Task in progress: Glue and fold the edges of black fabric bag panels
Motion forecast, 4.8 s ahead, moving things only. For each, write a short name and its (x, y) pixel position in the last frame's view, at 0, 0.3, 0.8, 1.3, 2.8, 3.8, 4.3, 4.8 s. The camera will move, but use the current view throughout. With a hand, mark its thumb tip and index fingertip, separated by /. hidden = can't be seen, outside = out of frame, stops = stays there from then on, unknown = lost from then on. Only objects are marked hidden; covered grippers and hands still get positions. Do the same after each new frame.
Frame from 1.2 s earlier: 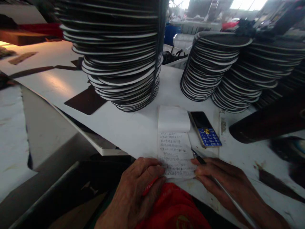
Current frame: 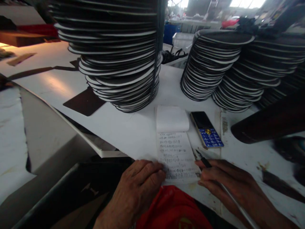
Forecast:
clear pen with black grip: (223, 186) (234, 190) (228, 193) (229, 194) (236, 192) (218, 183) (217, 182) (217, 180)
left hand: (160, 181)/(165, 178) (161, 181)/(166, 178) (161, 180)/(166, 176) (161, 180)/(167, 176) (160, 177)/(166, 176) (159, 179)/(163, 179) (154, 181)/(163, 178) (140, 198)/(134, 186)
right hand: (203, 180)/(199, 180) (219, 194)/(210, 183) (219, 196)/(212, 194) (221, 194)/(211, 193) (219, 194)/(212, 185) (205, 173)/(197, 171) (204, 172)/(197, 171) (212, 170)/(198, 173)

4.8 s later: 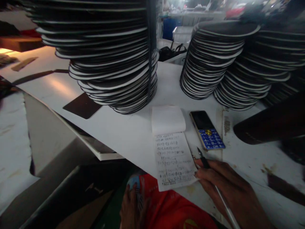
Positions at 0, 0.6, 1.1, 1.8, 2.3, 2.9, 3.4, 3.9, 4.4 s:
left hand: (141, 197)/(136, 186) (144, 200)/(143, 185) (140, 204)/(144, 203) (142, 193)/(133, 182) stops
right hand: (211, 176)/(197, 178) (202, 176)/(195, 175) (202, 176)/(195, 174) (203, 179)/(197, 176) (203, 180)/(196, 175) (201, 177)/(196, 176) stops

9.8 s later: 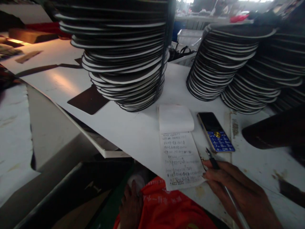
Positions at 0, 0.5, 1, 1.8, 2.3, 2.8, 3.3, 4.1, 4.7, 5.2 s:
clear pen with black grip: (225, 186) (225, 186) (225, 187) (225, 187) (226, 189) (226, 190) (228, 190) (228, 188) (228, 187) (229, 191)
left hand: (137, 193)/(134, 182) (138, 192)/(134, 182) (137, 193)/(134, 183) (138, 193)/(134, 184) (136, 194)/(133, 183) (127, 195)/(130, 184) (163, 178)/(169, 168) (158, 180)/(166, 167) (172, 186)/(170, 159) (166, 170)/(171, 168)

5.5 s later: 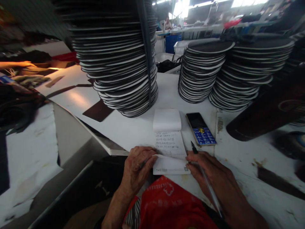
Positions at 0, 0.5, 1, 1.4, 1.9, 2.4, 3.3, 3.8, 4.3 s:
clear pen with black grip: (205, 175) (199, 184) (194, 180) (199, 178) (210, 184) (212, 183) (208, 175) (202, 166) (195, 157)
small white notepad: (169, 141) (167, 142) (168, 142) (168, 146) (173, 146) (173, 146) (174, 147) (173, 146) (171, 146)
left hand: (154, 158)/(157, 157) (149, 139)/(149, 144) (150, 129)/(149, 130) (151, 152)/(154, 149) (160, 165)/(166, 161) (160, 165)/(166, 162) (158, 146)/(157, 152) (158, 140)/(156, 147) (155, 137)/(153, 132)
right hand: (191, 164)/(186, 161) (189, 179)/(181, 170) (195, 187)/(183, 174) (199, 181)/(189, 176) (203, 191)/(193, 178) (209, 181)/(193, 175) (203, 179)/(193, 165) unknown

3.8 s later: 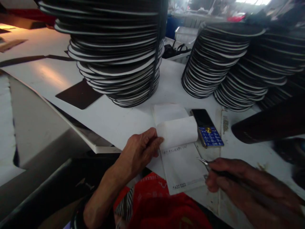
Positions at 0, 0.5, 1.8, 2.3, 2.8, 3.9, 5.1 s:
clear pen with black grip: (216, 175) (212, 165) (195, 182) (194, 177) (194, 172) (193, 173) (245, 197)
small white notepad: (178, 147) (173, 146) (174, 145) (173, 145) (173, 145) (172, 145) (177, 146)
left hand: (162, 139)/(158, 147) (157, 135)/(155, 128) (163, 154)/(161, 136) (161, 160)/(162, 137) (161, 162)/(162, 137) (162, 163)/(162, 138) (158, 173)/(168, 169)

